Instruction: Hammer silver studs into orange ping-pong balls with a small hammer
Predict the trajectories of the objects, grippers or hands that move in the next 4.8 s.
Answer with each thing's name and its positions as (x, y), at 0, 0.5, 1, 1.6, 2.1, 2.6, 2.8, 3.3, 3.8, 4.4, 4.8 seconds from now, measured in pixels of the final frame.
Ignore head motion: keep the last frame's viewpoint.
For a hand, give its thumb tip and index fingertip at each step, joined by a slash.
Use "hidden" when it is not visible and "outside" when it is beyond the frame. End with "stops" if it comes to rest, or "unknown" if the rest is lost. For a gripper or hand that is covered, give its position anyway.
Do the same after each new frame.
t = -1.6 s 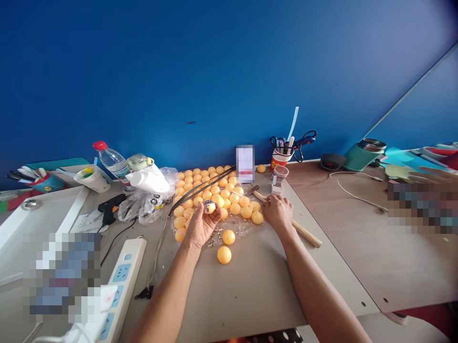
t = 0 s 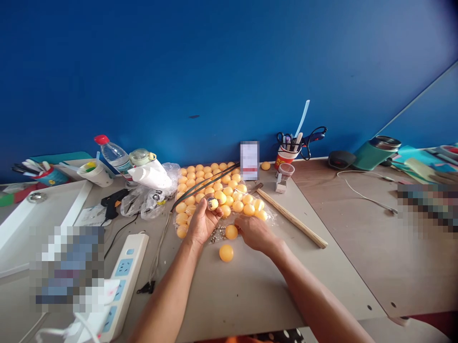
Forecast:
orange ping-pong ball with silver studs: (213, 204) (213, 204) (213, 204) (215, 210) (221, 211) (224, 213) (225, 213) stops
left hand: (207, 198)/(212, 196) (207, 198)/(214, 195) (209, 198)/(214, 196) (212, 199)/(220, 203) (219, 203)/(225, 204) (223, 209)/(227, 205) (225, 210)/(229, 204) stops
right hand: (241, 229)/(241, 233) (240, 221)/(233, 221) (238, 214)/(231, 214) (235, 212)/(228, 210) (235, 208)/(232, 206) (239, 208)/(236, 206) (236, 210)/(235, 208) (235, 213)/(236, 214) stops

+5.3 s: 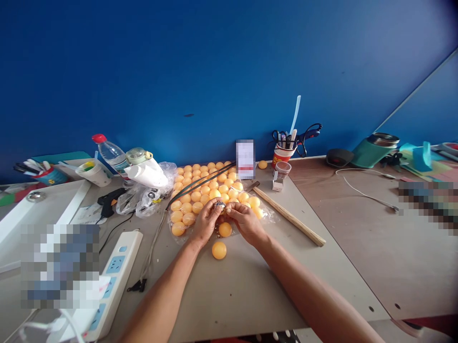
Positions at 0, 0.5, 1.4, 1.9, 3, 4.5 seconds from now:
small hammer with wooden handle: (288, 215) (288, 215) (288, 215) (288, 215) (288, 215) (257, 222)
left hand: (221, 206)/(223, 201) (222, 207)/(223, 201) (223, 207)/(224, 202) (215, 201)/(220, 197) (208, 198)/(211, 201) (221, 207)/(218, 201)
right hand: (226, 210)/(228, 211) (225, 209)/(228, 212) (226, 209)/(231, 211) (236, 201)/(235, 204) (252, 196)/(250, 194) (237, 205)/(236, 212)

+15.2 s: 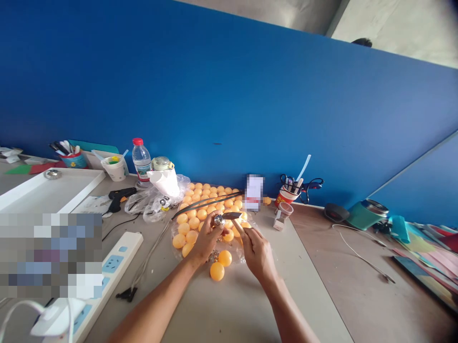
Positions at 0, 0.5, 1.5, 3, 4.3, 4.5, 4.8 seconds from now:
small hammer with wooden handle: (258, 252) (256, 252) (265, 252) (281, 258) stops
left hand: (223, 223)/(220, 212) (225, 224)/(218, 216) (218, 217)/(219, 215) (220, 222)/(219, 217) (216, 217)/(216, 215) stops
right hand: (244, 232)/(240, 238) (243, 233)/(239, 239) (249, 229)/(247, 228) (266, 236)/(263, 236) outside unknown

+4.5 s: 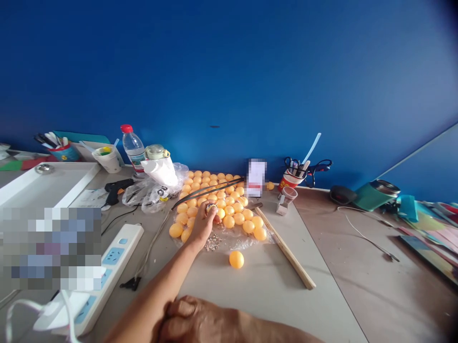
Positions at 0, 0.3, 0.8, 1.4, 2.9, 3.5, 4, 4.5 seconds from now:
plain orange ping-pong ball: (236, 259) (233, 251) (229, 241) (232, 187) (225, 183) stops
left hand: (216, 206)/(216, 204) (216, 206)/(215, 205) (216, 205)/(215, 203) (217, 206)/(215, 204) (214, 204)/(214, 202) (215, 205)/(215, 203) (224, 213)/(221, 204) unknown

